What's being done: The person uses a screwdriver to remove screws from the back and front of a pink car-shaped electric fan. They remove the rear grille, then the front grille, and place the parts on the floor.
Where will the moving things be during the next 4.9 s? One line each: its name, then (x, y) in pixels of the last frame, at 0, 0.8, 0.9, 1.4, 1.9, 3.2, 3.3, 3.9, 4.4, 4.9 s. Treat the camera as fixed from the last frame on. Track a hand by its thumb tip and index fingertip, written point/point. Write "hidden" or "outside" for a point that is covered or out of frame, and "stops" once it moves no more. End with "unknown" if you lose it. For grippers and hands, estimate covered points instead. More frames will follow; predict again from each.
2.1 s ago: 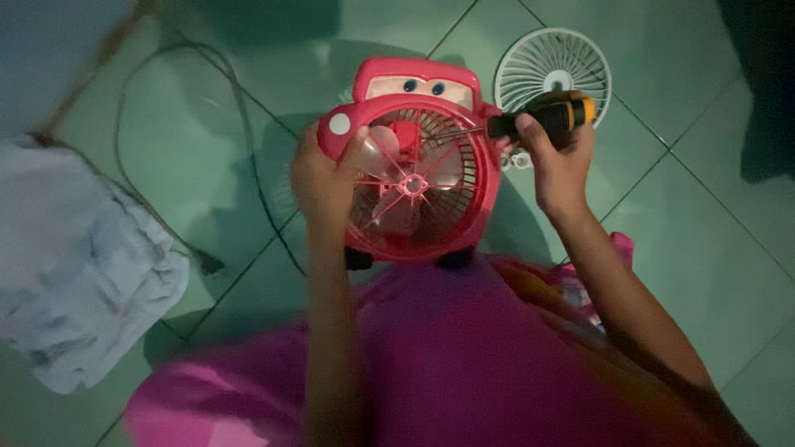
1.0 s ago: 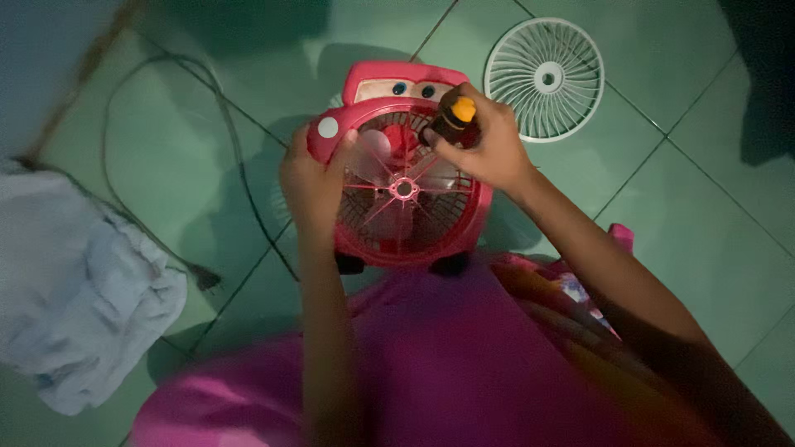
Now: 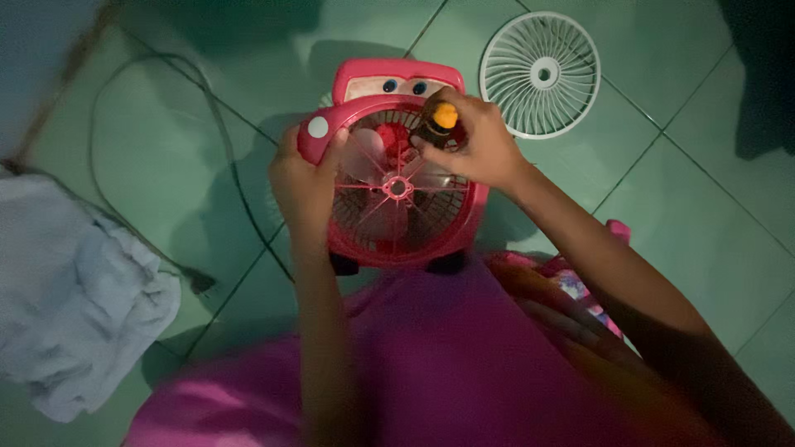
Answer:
black and yellow screwdriver: (430, 129) (426, 129) (432, 127) (432, 132) (429, 134) (423, 132) (425, 134) (430, 132) (482, 110) (531, 106)
left hand: (345, 133)/(313, 127) (343, 135)/(313, 130) (346, 137)/(311, 129) (344, 136)/(312, 129) (344, 134)/(308, 128) (344, 137)/(313, 131) (344, 137)/(309, 130) (341, 137)/(307, 130) (367, 147)/(308, 96) (411, 158)/(403, 143)
right hand: (418, 142)/(429, 110) (416, 149)/(413, 94) (426, 130)/(437, 99) (427, 134)/(441, 104) (424, 134)/(438, 107) (415, 135)/(420, 112) (416, 138)/(427, 118) (423, 130)/(435, 108) (501, 88)/(517, 85) (585, 64)/(598, 64)

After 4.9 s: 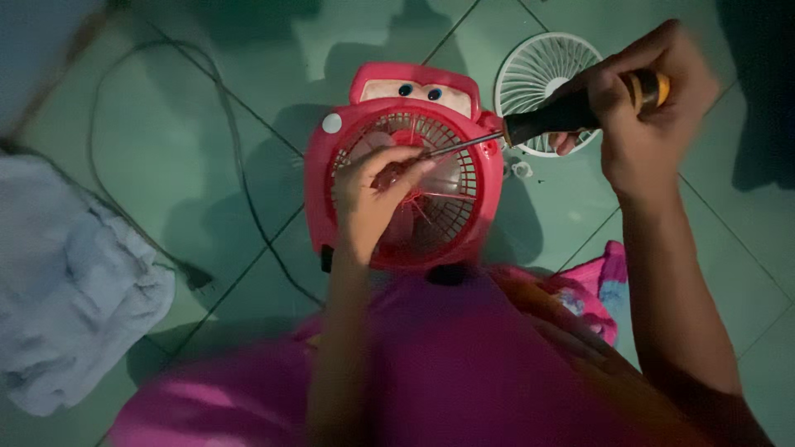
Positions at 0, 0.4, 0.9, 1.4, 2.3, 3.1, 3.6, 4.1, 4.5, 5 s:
black and yellow screwdriver: (547, 122) (557, 121) (558, 130) (545, 139) (525, 114) (462, 119) (441, 140) (446, 138) (461, 131) (568, 126)
left hand: (424, 165)/(417, 151) (430, 173)/(412, 164) (434, 176)/(414, 163) (428, 177)/(415, 165) (343, 140)/(303, 110) (341, 144)/(310, 117) (346, 147)/(309, 121) (346, 142)/(296, 115) (346, 144)/(299, 110) (440, 178)/(433, 141)
right hand: (602, 84)/(613, 85) (627, 81)/(626, 86) (617, 83)/(624, 88) (591, 105)/(603, 102) (565, 78)/(576, 84) (464, 100)/(486, 99) (434, 142)/(445, 117) (439, 133)/(452, 113) (460, 118)/(477, 110) (617, 92)/(635, 85)

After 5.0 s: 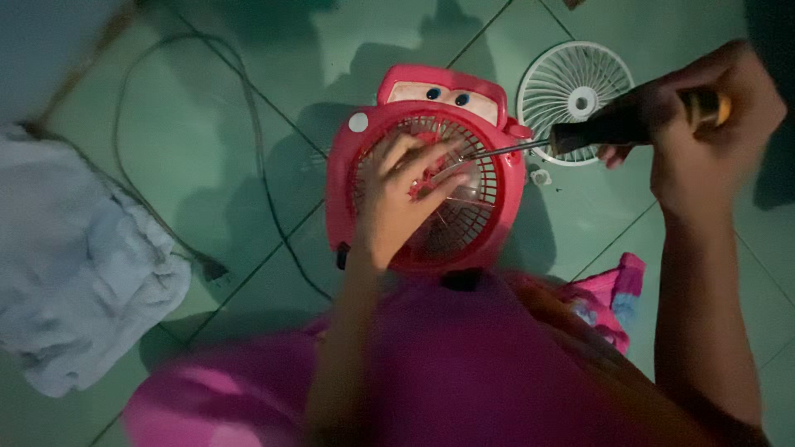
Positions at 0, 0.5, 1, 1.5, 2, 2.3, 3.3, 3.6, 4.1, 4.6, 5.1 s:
black and yellow screwdriver: (594, 132) (616, 138) (607, 155) (602, 160) (587, 169) (583, 164) (600, 186) (638, 227) (624, 218) stops
small metal screw: (466, 158) (482, 154) (481, 151) (475, 153) (451, 142) (448, 153) (434, 193) (451, 208) (494, 212) (516, 207) (537, 203)
left hand: (462, 179)/(458, 142) (447, 158)/(450, 137) (465, 165)/(478, 150) (463, 163)/(474, 149) (453, 154)/(467, 136) (470, 159)/(477, 133) (427, 174)/(455, 118) (456, 191)/(469, 127) (493, 206)/(505, 137) (502, 203)/(516, 146) (419, 175)/(417, 141)
right hand: (646, 99)/(664, 93) (716, 104)/(696, 109) (725, 137)/(685, 149) (710, 129)/(685, 142) (680, 150)/(671, 161) (687, 144)/(661, 157) (591, 219)/(614, 205) (603, 248)/(627, 230) (517, 230)/(523, 204) (502, 231)/(505, 213) (542, 210)/(541, 203)

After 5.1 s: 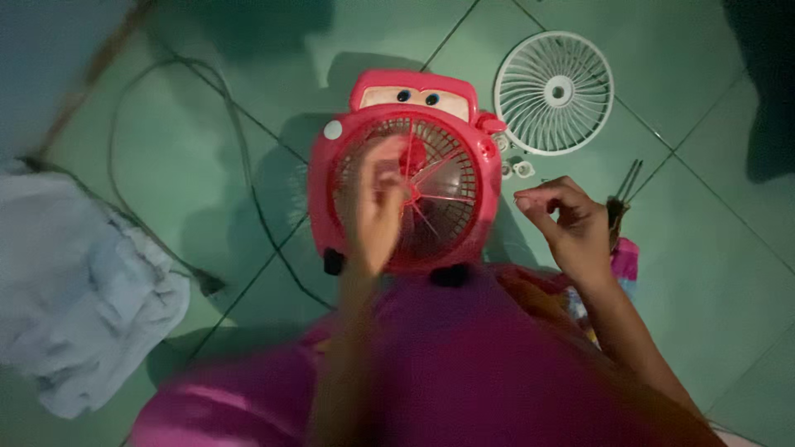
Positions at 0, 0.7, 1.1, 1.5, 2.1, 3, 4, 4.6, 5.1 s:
pink car-shaped electric fan: (406, 175) (383, 179) (381, 173) (375, 173) (382, 173) (387, 172) (389, 170) (383, 171) (382, 168)
small metal screw: (517, 197) (523, 176) hidden hidden hidden hidden hidden hidden hidden
left hand: (396, 178)/(391, 144) (318, 163)/(293, 145) (316, 170)/(288, 151) (311, 170)/(285, 153) (314, 167)/(288, 149) stops
right hand: (522, 204)/(520, 197) (536, 176)/(538, 178) (512, 125)/(511, 115) (561, 165)/(555, 157) (550, 179)/(556, 167) (499, 201)/(505, 168) (496, 189)/(505, 167) (512, 165)/(517, 138) (499, 151)/(509, 134)

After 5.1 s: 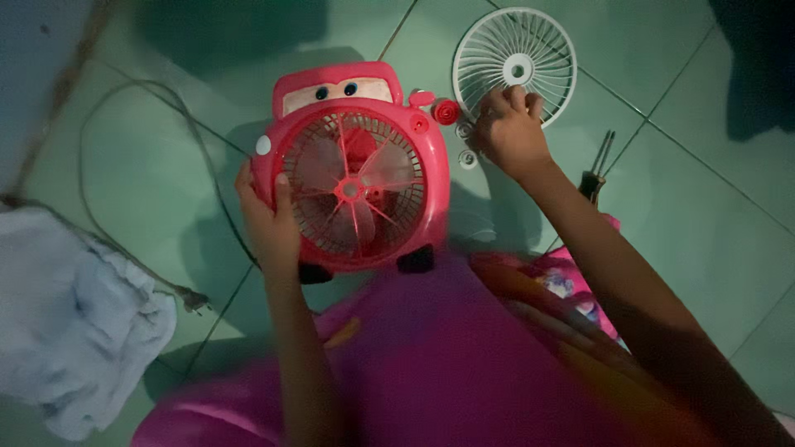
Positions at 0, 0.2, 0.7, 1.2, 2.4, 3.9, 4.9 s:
small white square plastic fitting: (495, 153) (495, 153) (495, 153) (483, 167) (467, 183) (467, 183) hidden
left hand: (281, 176)/(250, 162) (282, 173)/(249, 163) (279, 174)/(243, 166) (286, 174)/(254, 166) (283, 172)/(247, 165) (291, 174)/(236, 159) (472, 161)/(449, 141)
right hand: (475, 139)/(483, 120) (473, 139)/(481, 119) (508, 141)/(497, 123) (505, 180)/(503, 140) (495, 160)/(491, 143) (489, 180)/(499, 148) (511, 155)/(507, 138)

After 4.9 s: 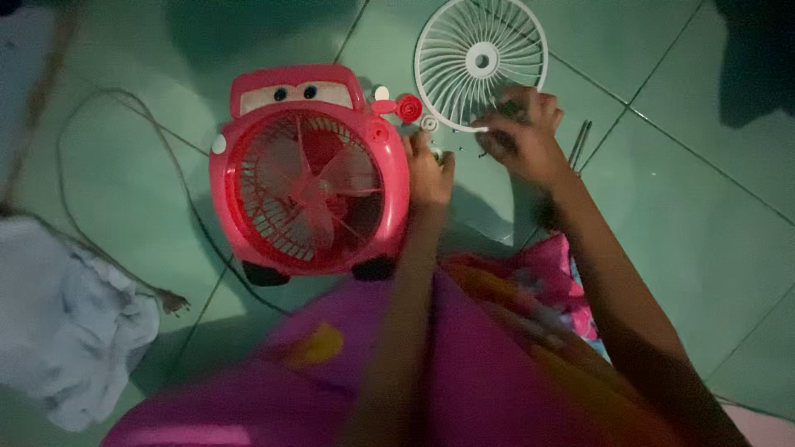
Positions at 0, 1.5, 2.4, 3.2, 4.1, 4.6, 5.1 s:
left hand: (448, 155)/(424, 135) (453, 158)/(452, 144) (458, 160)/(452, 145) (456, 161)/(453, 145) (464, 157)/(458, 153) (465, 171)/(474, 157) (453, 180)/(457, 168)
right hand: (486, 148)/(480, 130) (477, 161)/(470, 140) (460, 143)/(455, 129) (468, 165)/(468, 150) (479, 176)/(485, 160) (483, 190)/(486, 174) (545, 197)/(570, 170)

